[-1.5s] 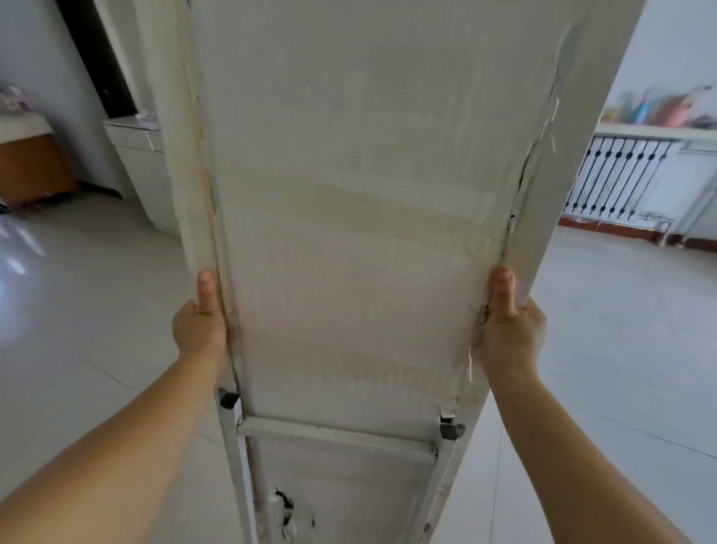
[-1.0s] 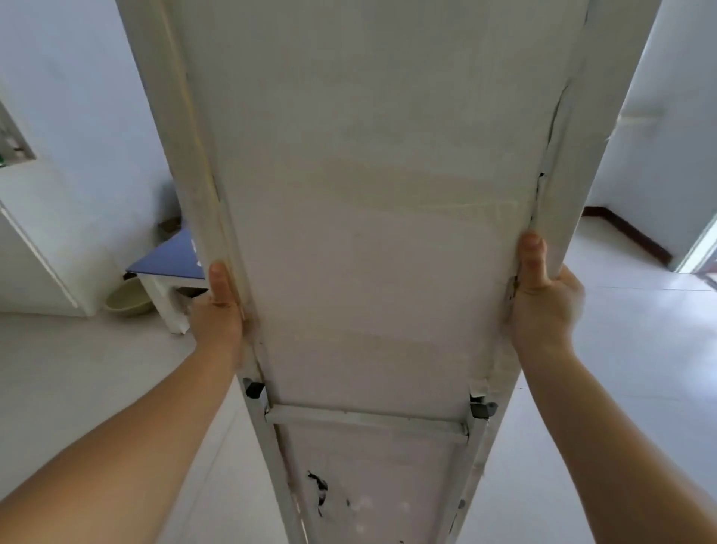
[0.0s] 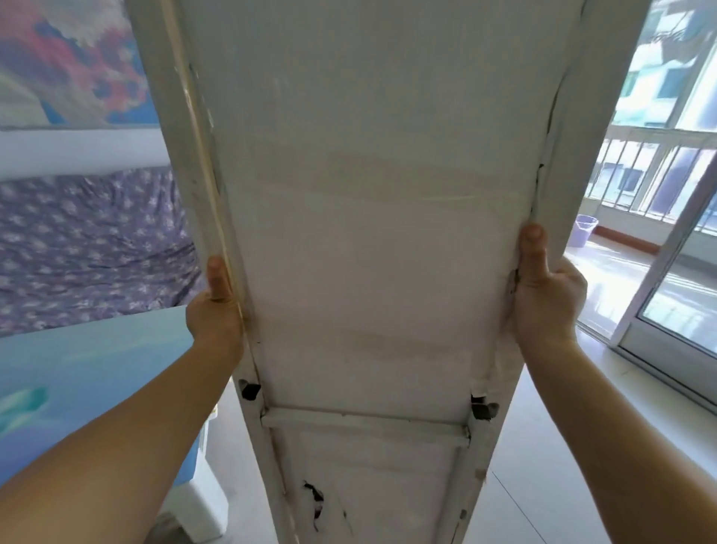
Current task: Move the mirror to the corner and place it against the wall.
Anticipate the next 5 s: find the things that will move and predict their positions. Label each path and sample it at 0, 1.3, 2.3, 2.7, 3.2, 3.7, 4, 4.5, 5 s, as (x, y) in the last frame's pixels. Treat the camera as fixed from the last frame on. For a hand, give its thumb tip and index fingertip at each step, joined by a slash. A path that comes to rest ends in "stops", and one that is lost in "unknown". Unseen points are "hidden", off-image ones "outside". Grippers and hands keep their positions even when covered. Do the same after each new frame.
white-framed full-length mirror: (375, 267) (425, 134) (417, 118) (418, 119) (430, 120) (438, 120) (441, 123) (442, 127) (444, 130)
left hand: (207, 258)/(230, 297) (379, 130)/(375, 158) (383, 117)/(385, 133) (388, 118)/(390, 131) (402, 119)/(403, 131) (418, 122)/(419, 131) (426, 123)/(426, 132) (430, 130)/(428, 137) (432, 133)/(432, 139)
right hand: (534, 223)/(522, 273) (474, 119)/(471, 142) (451, 110)/(451, 122) (447, 111)/(445, 121) (456, 113)/(455, 123) (454, 112)/(456, 122) (456, 117)/(455, 125) (448, 119)/(455, 129) (451, 122)/(455, 132)

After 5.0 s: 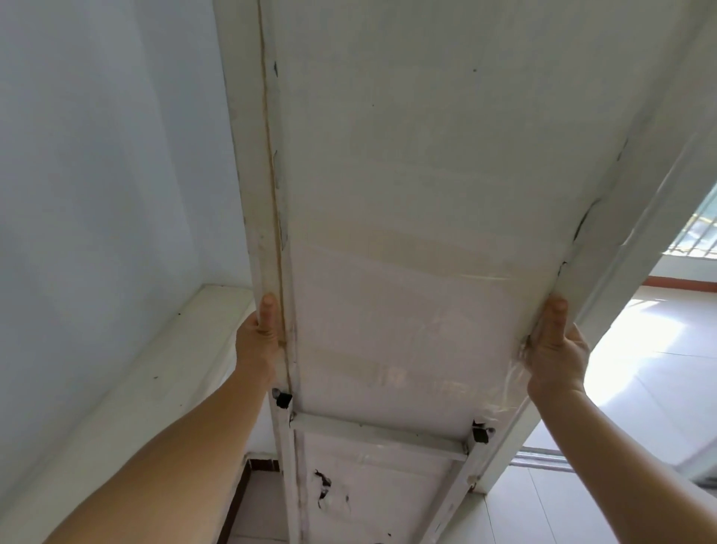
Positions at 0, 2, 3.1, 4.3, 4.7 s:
white-framed full-length mirror: (407, 297) (503, 310) (501, 373) (190, 386) (65, 420)
left hand: (268, 292)/(283, 320) (675, 242)/(610, 127) (635, 187)/(541, 94) (97, 224)/(98, 149) outside
right hand: (566, 297)/(536, 322) (575, 336)/(590, 342) (483, 383)/(483, 370) (99, 464)/(184, 437) outside/(111, 414)

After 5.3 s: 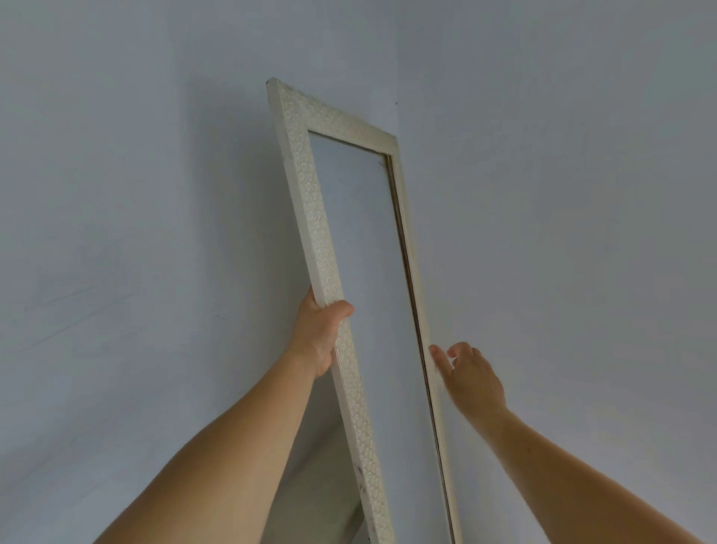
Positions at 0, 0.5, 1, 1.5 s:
white-framed full-length mirror: (381, 370) (372, 344) (364, 322) (362, 318)
left hand: (355, 305)/(353, 288) (338, 297)/(338, 295) (328, 300)/(344, 295) (324, 293)/(316, 288)
right hand: (434, 346)/(447, 353) (422, 294)/(431, 301) (403, 265)/(416, 255) (396, 265)/(402, 267)

